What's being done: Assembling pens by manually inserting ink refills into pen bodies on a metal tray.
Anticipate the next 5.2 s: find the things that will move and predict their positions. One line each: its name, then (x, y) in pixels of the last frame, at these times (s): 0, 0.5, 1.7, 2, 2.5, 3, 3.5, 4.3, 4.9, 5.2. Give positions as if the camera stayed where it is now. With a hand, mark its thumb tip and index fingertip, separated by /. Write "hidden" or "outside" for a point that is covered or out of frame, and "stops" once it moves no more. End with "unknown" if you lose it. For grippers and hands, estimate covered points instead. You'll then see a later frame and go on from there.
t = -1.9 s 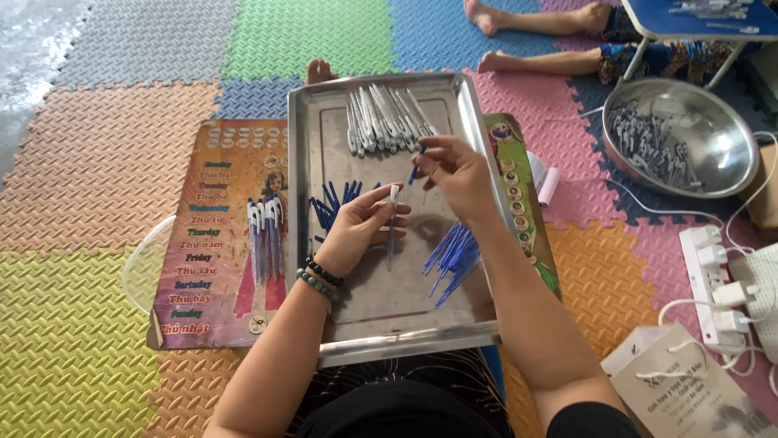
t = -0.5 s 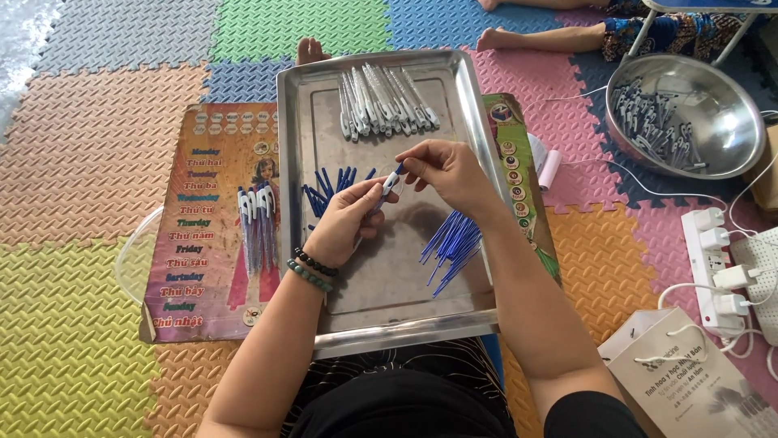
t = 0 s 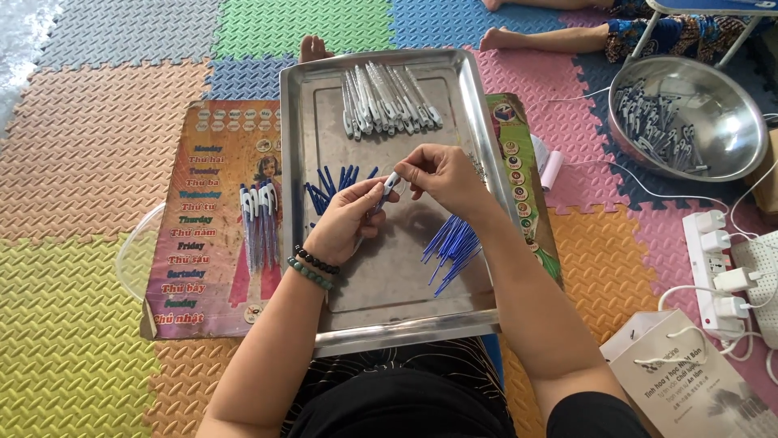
clear pen barrel with white clip: hidden hidden hidden hidden hidden (352, 143) (387, 201) (339, 187) (345, 192) (348, 191)
left hand: (377, 185)/(390, 176) (375, 184)/(381, 171) (343, 130)/(334, 127) (347, 135)/(341, 126) (339, 125)/(347, 121) (341, 127)/(354, 119) (390, 195)/(387, 178) (336, 174)/(331, 157) (339, 178)/(334, 160) (339, 178)/(337, 159)
right hand: (401, 168)/(404, 171) (409, 161)/(407, 155) (428, 167)/(415, 156) (424, 169)/(413, 158) (428, 167)/(415, 156) (433, 150)/(426, 140) (406, 148)/(411, 141) (373, 186)/(360, 181) (437, 194)/(435, 187) (449, 239)/(439, 229)

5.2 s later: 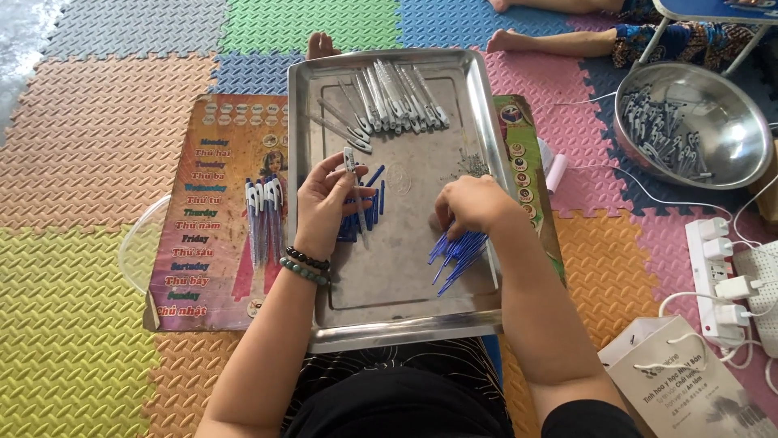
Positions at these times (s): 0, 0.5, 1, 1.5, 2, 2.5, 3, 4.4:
clear pen barrel with white clip: (355, 187) (364, 196) (371, 202) (381, 211) (385, 211) (363, 196) (369, 196) (383, 204)
thin blue ink refill: hidden (426, 234) (412, 231) (433, 136) (413, 147) hidden hidden hidden
left hand: (347, 174)/(345, 155) (359, 180)/(358, 162) (373, 189)/(373, 169) (387, 202)/(388, 181) (389, 205)/(392, 183) (361, 184)/(362, 164) (372, 194)/(365, 162) (386, 204)/(393, 178)
right hand: (454, 238)/(444, 228) (440, 224)/(437, 220) (427, 233)/(426, 224) (414, 161)/(421, 127) (412, 147)/(428, 108) (383, 191)/(380, 187) (394, 173)/(401, 170) (407, 156)/(406, 153)

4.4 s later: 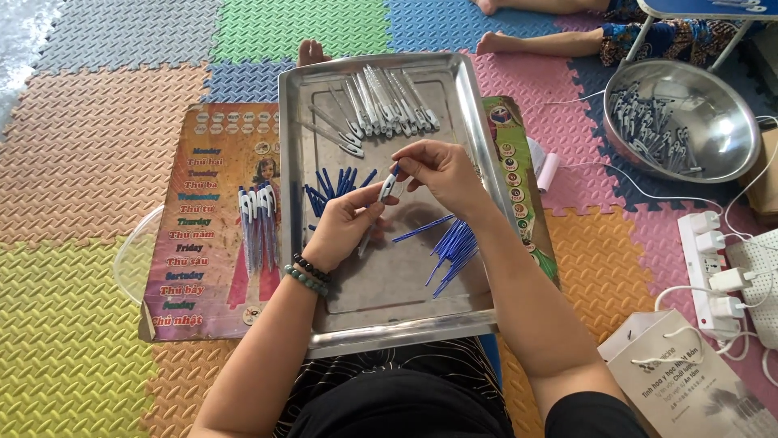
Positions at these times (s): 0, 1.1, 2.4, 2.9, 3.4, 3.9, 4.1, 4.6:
clear pen barrel with white clip: (339, 144) (339, 144) (351, 140) (384, 196) (381, 197) (369, 189) (373, 194) (381, 205)
thin blue ink refill: hidden hidden hidden hidden hidden (411, 239) (412, 240) (435, 132)
left hand: (380, 208)/(386, 183) (370, 200)/(375, 178) (343, 144)/(345, 133) (384, 192)/(389, 176) (381, 194)/(387, 179) (366, 187)/(372, 175) (372, 189)/(376, 177) (380, 198)/(387, 184)
right hand: (399, 160)/(397, 157) (398, 169)/(394, 164) (430, 168)/(434, 164) (416, 144)/(418, 139) (406, 158)/(405, 156) (419, 240)/(420, 233) (420, 243)/(416, 233) (442, 123)/(464, 91)

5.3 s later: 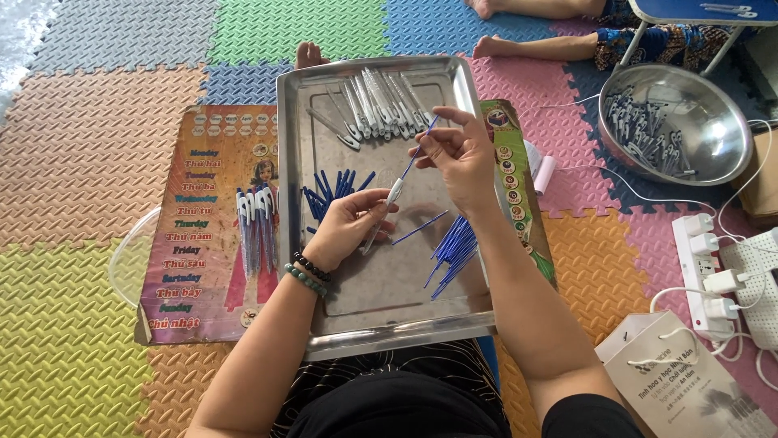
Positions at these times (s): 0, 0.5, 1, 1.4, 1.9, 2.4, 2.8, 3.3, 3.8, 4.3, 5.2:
clear pen barrel with white clip: (384, 211) (348, 181) (359, 186) (377, 201) (379, 207) (379, 206) (375, 201) (377, 201) (377, 202) (263, 207) hidden
thin blue ink refill: (419, 147) (348, 185) (359, 190) hidden hidden hidden hidden hidden hidden hidden hidden
short dark blue pen plunger: hidden hidden hidden (397, 152) (412, 146) (403, 163) (396, 165) (397, 168) (398, 169) hidden hidden
clear pen barrel with white clip: (337, 133) (337, 133) (337, 133) (337, 133) (337, 133) (337, 133) (337, 133) (337, 133) (337, 133) (337, 133) (351, 144)
left hand: (384, 207)/(390, 193) (339, 176)/(345, 160) (352, 183)/(359, 167) (372, 195)/(380, 178) (377, 201)/(386, 185) (376, 200)/(386, 185) (372, 198)/(381, 180) (373, 200)/(380, 181) (375, 199)/(382, 182) (261, 203)/(253, 189) (341, 139)/(344, 138)
right hand: (424, 137)/(439, 109) (372, 210)/(371, 208) (380, 213)/(382, 204) (397, 156)/(393, 151) (417, 141)/(423, 122) (410, 148)/(412, 144) (402, 161)/(398, 158) (397, 164)/(400, 167) (400, 167)/(398, 164) (402, 204)/(405, 202) (409, 184)/(400, 180)

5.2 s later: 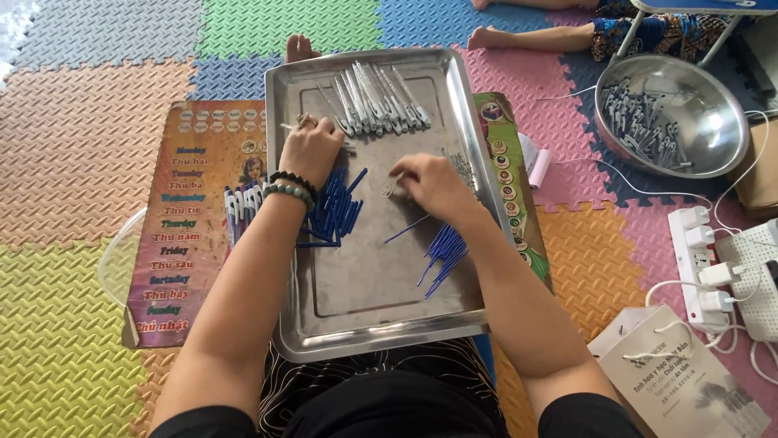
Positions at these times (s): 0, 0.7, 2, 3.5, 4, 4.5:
clear pen barrel with white clip: (340, 144) (372, 208) (368, 212) (354, 204) (371, 218) (368, 217)
thin blue ink refill: (410, 227) (410, 227) (403, 157) hidden hidden hidden
left hand: (331, 137)/(334, 137) (374, 210)/(379, 190) (366, 206)/(367, 172) (352, 199)/(344, 166) (370, 214)/(374, 189) (372, 216)/(375, 192)
right hand: (400, 184)/(391, 180) (383, 167)/(389, 159) (404, 144)/(418, 108) (383, 192)/(376, 182) (388, 156)/(392, 151) (387, 154)/(390, 146)

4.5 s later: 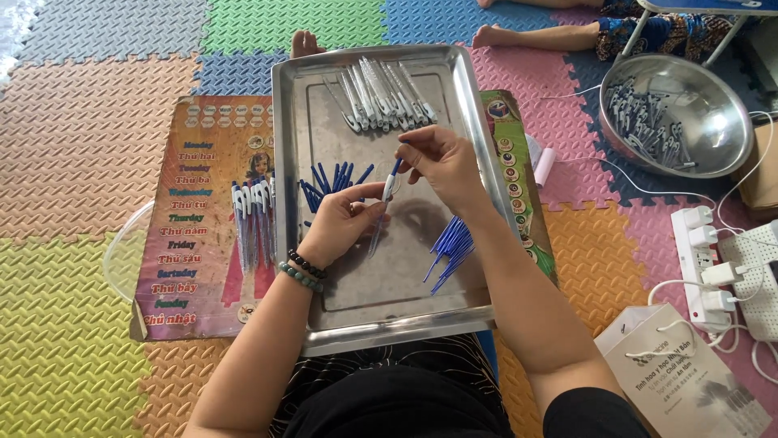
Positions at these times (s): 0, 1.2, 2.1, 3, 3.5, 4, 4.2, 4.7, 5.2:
short dark blue pen plunger: (397, 162) (400, 164) (397, 170) (396, 175) (396, 176) (396, 174) (395, 175) (385, 171) (376, 166)
left hand: (382, 210)/(385, 187) (382, 211)/(389, 188) (386, 214)/(392, 188) (388, 214)/(393, 188) (385, 212)/(392, 186) (381, 209)/(388, 187) (379, 212)/(387, 188) (383, 216)/(389, 192) (366, 200)/(366, 170)
right hand: (399, 148)/(401, 140) (405, 146)/(403, 145) (402, 160)/(394, 153) (400, 162)/(396, 153) (394, 168)/(400, 160) (399, 166)/(399, 170) (395, 167)/(399, 174) (395, 171)/(404, 180) (407, 178)/(413, 171)

